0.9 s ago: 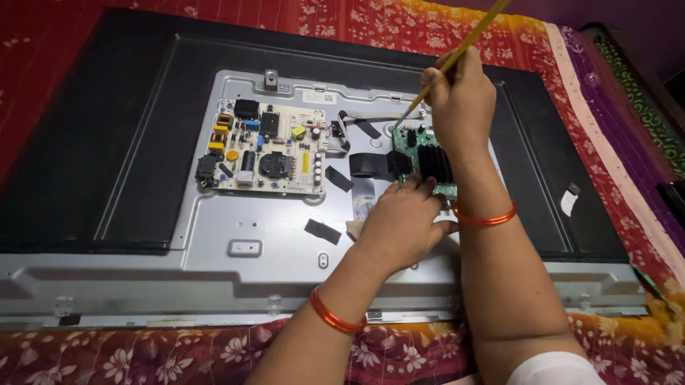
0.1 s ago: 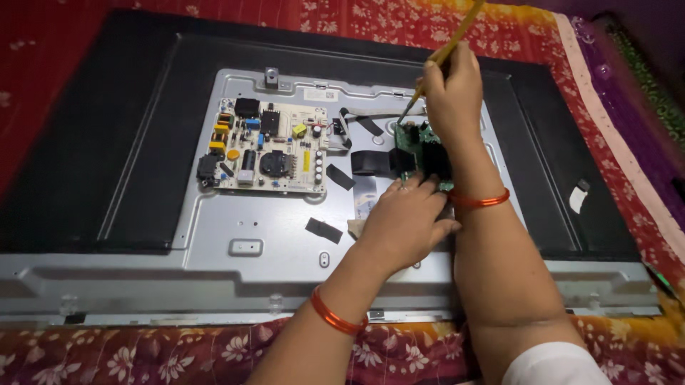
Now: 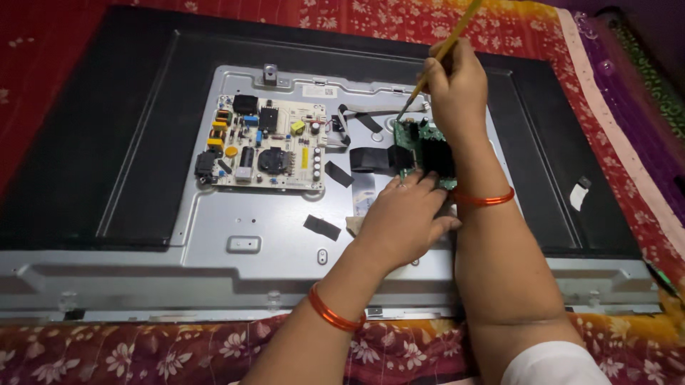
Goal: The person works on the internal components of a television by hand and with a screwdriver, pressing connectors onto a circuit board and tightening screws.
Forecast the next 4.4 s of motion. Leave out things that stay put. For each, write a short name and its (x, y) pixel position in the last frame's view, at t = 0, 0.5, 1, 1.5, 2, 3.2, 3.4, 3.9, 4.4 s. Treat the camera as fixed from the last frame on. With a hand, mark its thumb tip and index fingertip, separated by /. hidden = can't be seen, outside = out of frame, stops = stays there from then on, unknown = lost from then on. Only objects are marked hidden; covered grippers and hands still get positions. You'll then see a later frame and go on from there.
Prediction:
long yellow screwdriver: (441, 53) (450, 63) (452, 61) (448, 63) (441, 61) (446, 67) stops
right hand: (431, 60)/(436, 55) (433, 58)/(454, 50) (429, 66)/(453, 50) (424, 70)/(445, 41) (426, 70)/(446, 39) (434, 60)/(450, 39) (438, 65)/(452, 39) (436, 68)/(453, 42) (426, 76)/(444, 57)

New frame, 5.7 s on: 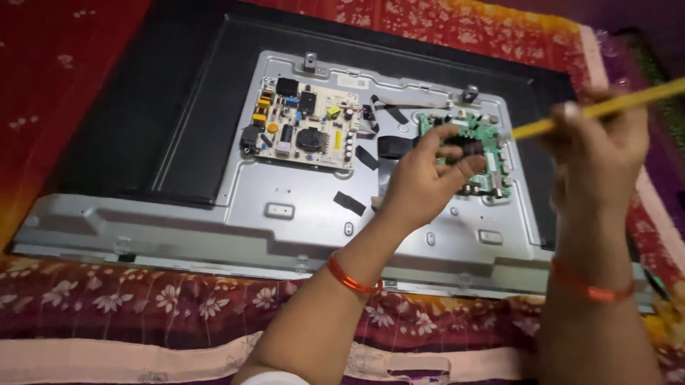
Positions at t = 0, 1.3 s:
long yellow screwdriver: (605, 108) outside
left hand: (482, 162)/(456, 129) (463, 215)/(464, 212)
right hand: (572, 110)/(592, 92) outside

